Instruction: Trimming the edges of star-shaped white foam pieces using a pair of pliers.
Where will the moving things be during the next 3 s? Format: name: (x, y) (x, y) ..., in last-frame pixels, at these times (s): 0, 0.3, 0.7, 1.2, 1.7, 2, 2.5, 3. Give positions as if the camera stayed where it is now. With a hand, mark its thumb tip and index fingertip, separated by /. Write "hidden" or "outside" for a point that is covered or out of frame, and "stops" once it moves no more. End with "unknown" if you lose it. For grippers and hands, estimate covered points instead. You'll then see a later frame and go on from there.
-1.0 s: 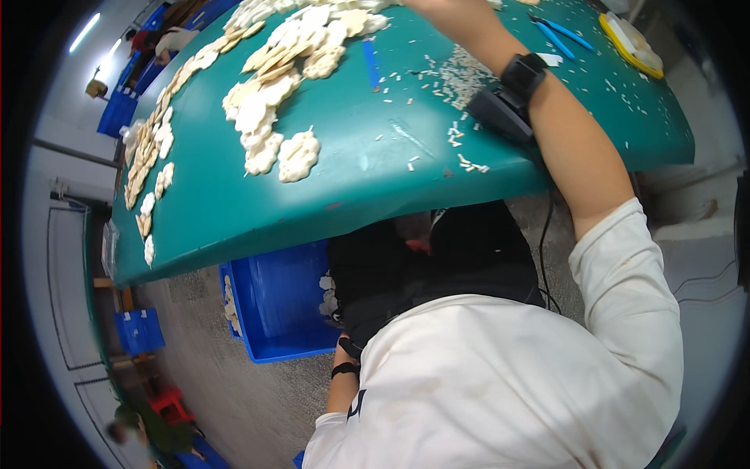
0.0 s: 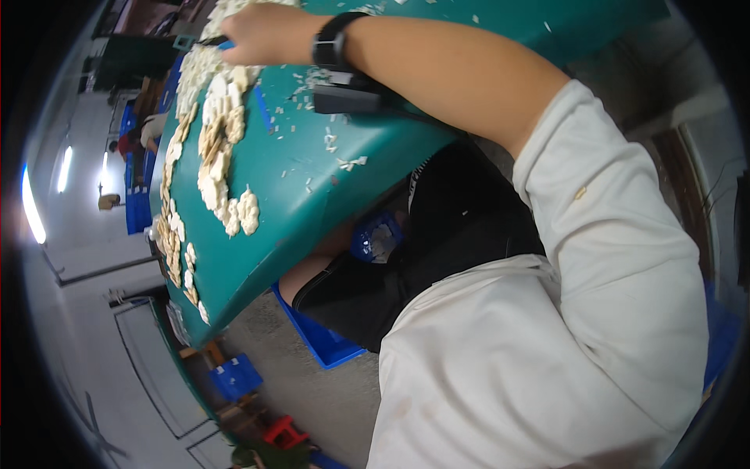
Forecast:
blue-handled cutting pliers: (218, 43) (234, 58) (265, 107) (284, 106) (278, 95) (249, 113) (234, 81) (266, 98)
blue plastic crate: (328, 334) (370, 246) (374, 250) (281, 315) (311, 322) (303, 338) (252, 349) hidden
left hand: (334, 326)/(338, 324) (310, 322)/(313, 321) (317, 217)/(322, 213) (285, 194)/(289, 188) (369, 319)/(371, 314) (336, 321)/(337, 317) (184, 230)/(181, 226) (217, 118)/(212, 115)
right hand: (230, 56)/(243, 40) (241, 73)/(250, 53) (277, 109)/(280, 98) (292, 111)/(299, 97) (287, 104)/(292, 87) (262, 115)/(244, 104) (247, 98)/(228, 74) (263, 118)/(257, 88)

